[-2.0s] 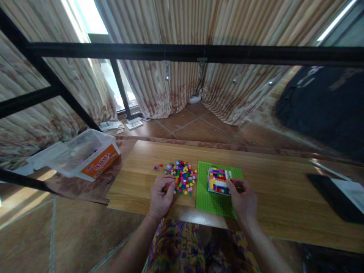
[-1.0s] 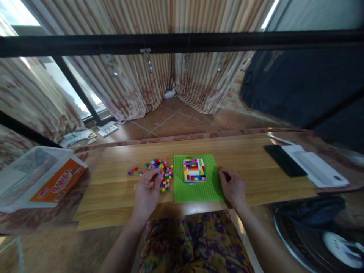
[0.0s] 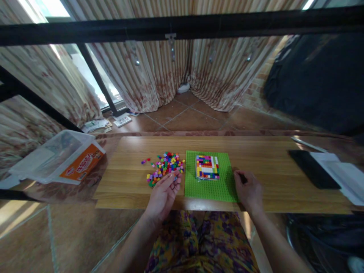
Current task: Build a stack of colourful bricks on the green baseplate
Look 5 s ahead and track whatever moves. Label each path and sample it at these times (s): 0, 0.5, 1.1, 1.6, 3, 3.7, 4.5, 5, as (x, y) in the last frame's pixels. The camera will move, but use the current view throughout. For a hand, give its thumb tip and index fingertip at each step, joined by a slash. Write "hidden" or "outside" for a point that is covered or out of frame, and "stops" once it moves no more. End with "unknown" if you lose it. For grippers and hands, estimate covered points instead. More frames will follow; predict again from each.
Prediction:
green baseplate with brick stack: (209, 175) (209, 175) (209, 175) (209, 175) (209, 175) (209, 175) (210, 175) (226, 178)
small blue brick: (176, 179) hidden hidden (196, 177) (203, 175) hidden hidden hidden
left hand: (176, 175)/(177, 173) (172, 176)/(174, 180) (173, 167)/(175, 166) (196, 178)/(198, 173) (206, 174)/(205, 174) (205, 174)/(206, 177) (171, 189)/(162, 172) (176, 182)/(162, 164)
right hand: (236, 173)/(234, 174) (235, 174)/(235, 175) (235, 173)/(234, 174) (236, 172)/(233, 173) (236, 172)/(234, 174) (236, 173)/(233, 174) (207, 178)/(204, 158) (220, 169)/(235, 159)

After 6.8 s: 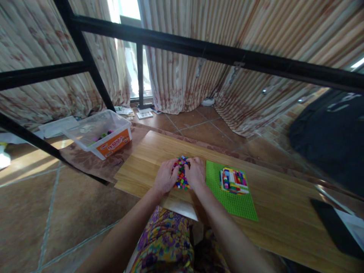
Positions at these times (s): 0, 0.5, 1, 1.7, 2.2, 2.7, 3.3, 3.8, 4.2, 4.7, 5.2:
small blue brick: hidden (202, 177) (237, 174) (229, 175) (231, 174) (230, 174) hidden hidden hidden hidden hidden
small purple brick: hidden hidden hidden hidden hidden hidden hidden (197, 181) (198, 186) (233, 180) (230, 177)
right hand: (187, 164)/(185, 162) (200, 179)/(199, 177) (239, 178)/(234, 173) (230, 176)/(224, 175) (232, 175)/(229, 175) (231, 174)/(227, 175) (230, 176)/(225, 175) (199, 187)/(194, 183) (199, 186)/(196, 188) (235, 183)/(231, 181) (232, 178)/(227, 178)

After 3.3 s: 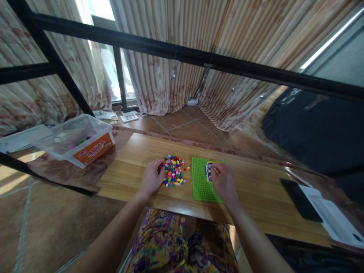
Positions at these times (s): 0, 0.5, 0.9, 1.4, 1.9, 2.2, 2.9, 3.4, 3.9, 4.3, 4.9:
small purple brick: hidden (184, 178) (185, 182) (215, 172) (213, 170) (212, 170) hidden hidden hidden hidden hidden
small dark brick: hidden hidden hidden hidden hidden hidden hidden hidden hidden (179, 181) (193, 181)
right hand: (213, 169)/(208, 168) (186, 183)/(182, 180) (186, 182)/(183, 184) (217, 174)/(213, 173) (214, 170)/(211, 171) (214, 170)/(211, 172) (216, 171)/(212, 173) (213, 174)/(209, 173) (190, 185)/(186, 183) (179, 183)/(179, 181) (193, 180)/(193, 179)

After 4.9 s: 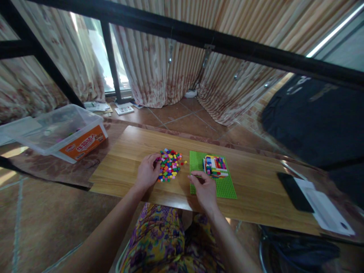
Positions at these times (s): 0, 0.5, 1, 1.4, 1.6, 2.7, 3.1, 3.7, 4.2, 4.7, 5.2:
small dark brick: (190, 176) (214, 168) (208, 164) (207, 164) (207, 163) hidden hidden hidden hidden hidden hidden
small yellow brick: (185, 162) (185, 162) (185, 162) (185, 162) (185, 162) (185, 162) (185, 162) (186, 163) (212, 171) (211, 167) (210, 167)
right hand: (191, 175)/(190, 174) (214, 171)/(212, 166) (210, 166)/(205, 163) (208, 166)/(204, 162) (209, 166)/(205, 163) (209, 169)/(205, 166) (199, 167)/(196, 163) (187, 164)/(184, 165) (214, 174)/(210, 172) (212, 167)/(208, 168) (212, 167)/(209, 169)

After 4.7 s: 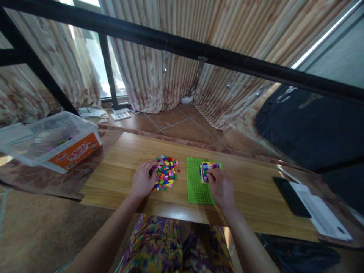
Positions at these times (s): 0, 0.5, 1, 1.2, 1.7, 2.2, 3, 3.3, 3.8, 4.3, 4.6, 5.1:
small red brick: (179, 171) (179, 171) (179, 171) (179, 171) (179, 171) (179, 173) (206, 174) (204, 174) (206, 175) hidden hidden hidden
right hand: (209, 174)/(205, 175) (209, 173)/(206, 176) (209, 176)/(204, 175) (209, 176)/(205, 175) (185, 175)/(181, 171) (182, 175)/(177, 176) (208, 175)/(204, 176) (207, 174)/(202, 175) (207, 174)/(205, 176) (207, 176)/(202, 177) (207, 176)/(203, 176) (179, 177)/(174, 175)

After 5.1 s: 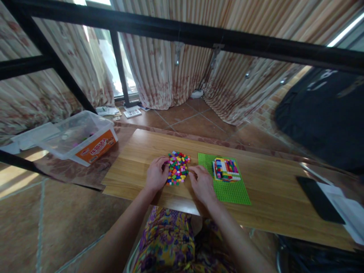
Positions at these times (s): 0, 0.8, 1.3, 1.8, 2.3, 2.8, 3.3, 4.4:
small orange brick: (188, 171) (194, 171) (190, 172) (189, 171) (191, 175) (222, 171) (220, 171) (219, 172)
right hand: (191, 172)/(186, 170) (195, 172)/(191, 172) (193, 174)/(189, 177) (193, 173)/(189, 177) (196, 179)/(190, 176) (226, 173)/(220, 172) (223, 171)/(218, 172) (222, 172)/(218, 172)

